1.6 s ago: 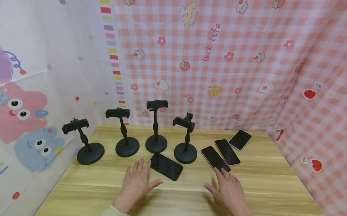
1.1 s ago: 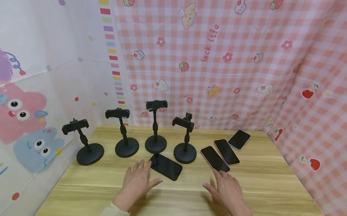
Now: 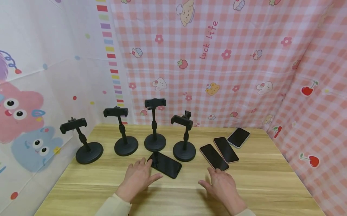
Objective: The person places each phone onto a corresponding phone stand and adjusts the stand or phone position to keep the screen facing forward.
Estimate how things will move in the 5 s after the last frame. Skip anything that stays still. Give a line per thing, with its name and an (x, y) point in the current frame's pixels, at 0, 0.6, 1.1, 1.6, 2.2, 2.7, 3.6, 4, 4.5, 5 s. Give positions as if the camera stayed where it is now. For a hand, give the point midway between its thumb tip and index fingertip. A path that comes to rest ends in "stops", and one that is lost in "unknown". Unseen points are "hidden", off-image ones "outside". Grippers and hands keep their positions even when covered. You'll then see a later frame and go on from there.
left hand: (157, 164) (156, 166) (154, 169) (152, 172) (152, 162) (160, 145) (179, 118) (183, 120) (187, 119) (187, 118)
right hand: (202, 171) (197, 172) (192, 171) (186, 169) stops

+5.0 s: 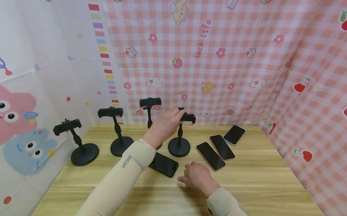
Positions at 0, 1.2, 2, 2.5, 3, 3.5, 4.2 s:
left hand: (182, 116) (182, 113) (175, 112) (170, 117) (167, 120) stops
right hand: (181, 170) (176, 167) (166, 163) (165, 164) (164, 164) (165, 165) (170, 165)

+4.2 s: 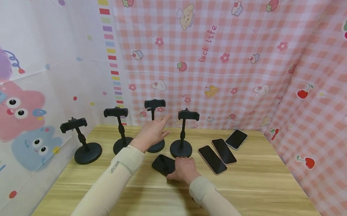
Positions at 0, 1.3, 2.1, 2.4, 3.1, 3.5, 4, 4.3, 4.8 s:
black smartphone: (167, 166) (176, 158) (185, 154) (187, 151) (189, 144) (190, 135) (190, 127) (188, 124) (189, 120)
black phone stand: (183, 135) (183, 135) (183, 135) (183, 135) (183, 135) (183, 135) (179, 147) stops
left hand: (171, 123) (170, 124) (172, 120) (173, 119) (179, 116) (180, 117) stops
right hand: (172, 167) (180, 160) (187, 157) (189, 155) (189, 148) (188, 140) (186, 132) (185, 130) (185, 126)

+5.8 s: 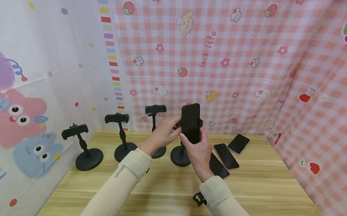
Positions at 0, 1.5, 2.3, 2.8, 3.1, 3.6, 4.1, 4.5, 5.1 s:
black phone stand: (182, 149) (183, 147) (183, 149) (181, 152) (181, 152) (186, 144) stops
left hand: (183, 124) (184, 128) (184, 121) (183, 120) (182, 119) (181, 118) (181, 116) stops
right hand: (186, 129) (190, 127) (190, 126) (189, 126) (188, 126) (194, 122) (193, 116) stops

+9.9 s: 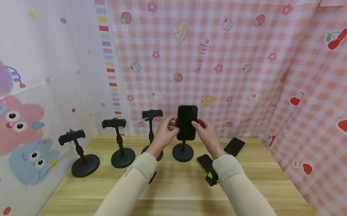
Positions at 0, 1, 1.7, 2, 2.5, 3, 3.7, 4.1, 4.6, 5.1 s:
black phone stand: (151, 135) (151, 135) (151, 135) (151, 135) (151, 135) (152, 135) (152, 136) (152, 139) (155, 142) (155, 145)
left hand: (177, 121) (164, 134) (151, 129) (150, 126) (151, 123) (154, 125) (154, 126) (154, 128) (157, 131) (157, 134)
right hand: (192, 119) (200, 137) (193, 156) (191, 160) (191, 163) (192, 163) (193, 164) (194, 165) (200, 164) (206, 165)

